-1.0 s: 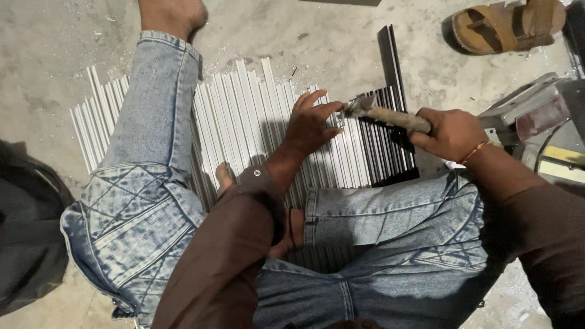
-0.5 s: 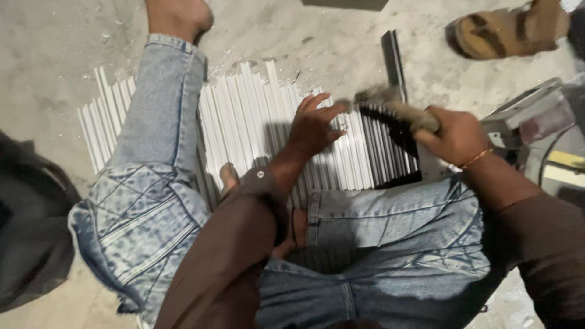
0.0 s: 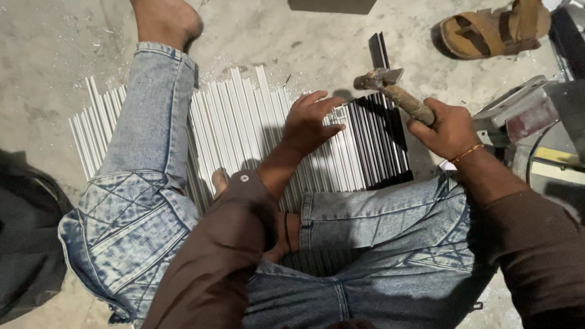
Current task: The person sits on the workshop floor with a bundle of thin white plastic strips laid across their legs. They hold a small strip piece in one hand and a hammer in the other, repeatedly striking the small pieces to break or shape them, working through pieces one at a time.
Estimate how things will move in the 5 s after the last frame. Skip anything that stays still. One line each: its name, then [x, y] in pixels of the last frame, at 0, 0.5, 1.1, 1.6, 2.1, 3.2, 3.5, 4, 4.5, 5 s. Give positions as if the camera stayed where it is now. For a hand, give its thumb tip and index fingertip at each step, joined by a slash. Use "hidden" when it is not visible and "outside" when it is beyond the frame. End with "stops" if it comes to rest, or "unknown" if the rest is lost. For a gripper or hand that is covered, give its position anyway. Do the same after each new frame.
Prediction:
wooden-handled hammer: [402, 97] [403, 98] [399, 107] [392, 126] [409, 109] [421, 92] [420, 93] [408, 108] [403, 116] [428, 85]
small metal profile piece: [339, 115] [340, 124] [339, 125] [337, 127] [341, 126] [344, 115] stops
right hand: [411, 122]/[424, 114] [409, 122]/[423, 115] [415, 131]/[421, 118] [412, 141]/[420, 130] [414, 129]/[423, 118] [422, 114]/[437, 110] [421, 115]/[436, 113] [420, 128]/[431, 117] [410, 133]/[420, 121] [424, 114]/[436, 107]

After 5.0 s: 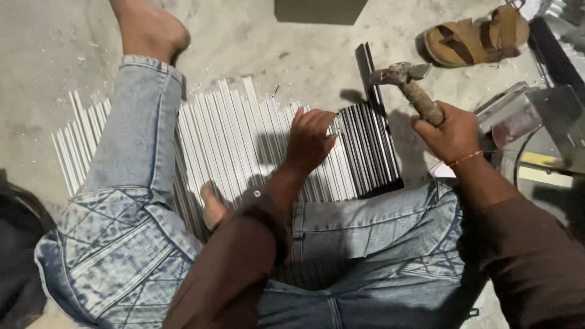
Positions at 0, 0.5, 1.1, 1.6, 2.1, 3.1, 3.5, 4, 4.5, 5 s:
wooden-handled hammer: [415, 93] [422, 91] [414, 96] [397, 122] [397, 117] [411, 102] [409, 103] [403, 111] [388, 126] [420, 99]
small metal profile piece: [335, 127] [343, 120] stops
right hand: [412, 121]/[424, 114] [416, 116]/[426, 113] [412, 119]/[425, 116] [415, 136]/[425, 126] [406, 134]/[416, 123] [413, 123]/[425, 118] [411, 124]/[424, 120] [412, 131]/[422, 121] [403, 140]/[412, 129] [419, 118]/[432, 116]

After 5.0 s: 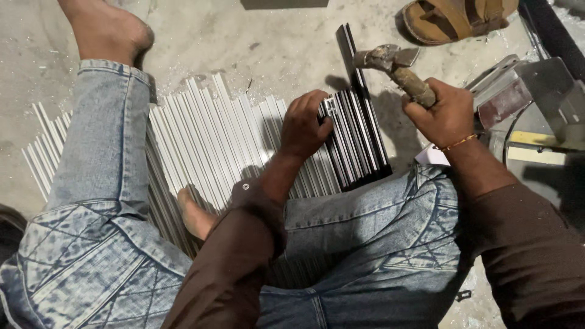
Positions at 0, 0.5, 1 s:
small metal profile piece: [328, 107] [338, 99] [336, 101]

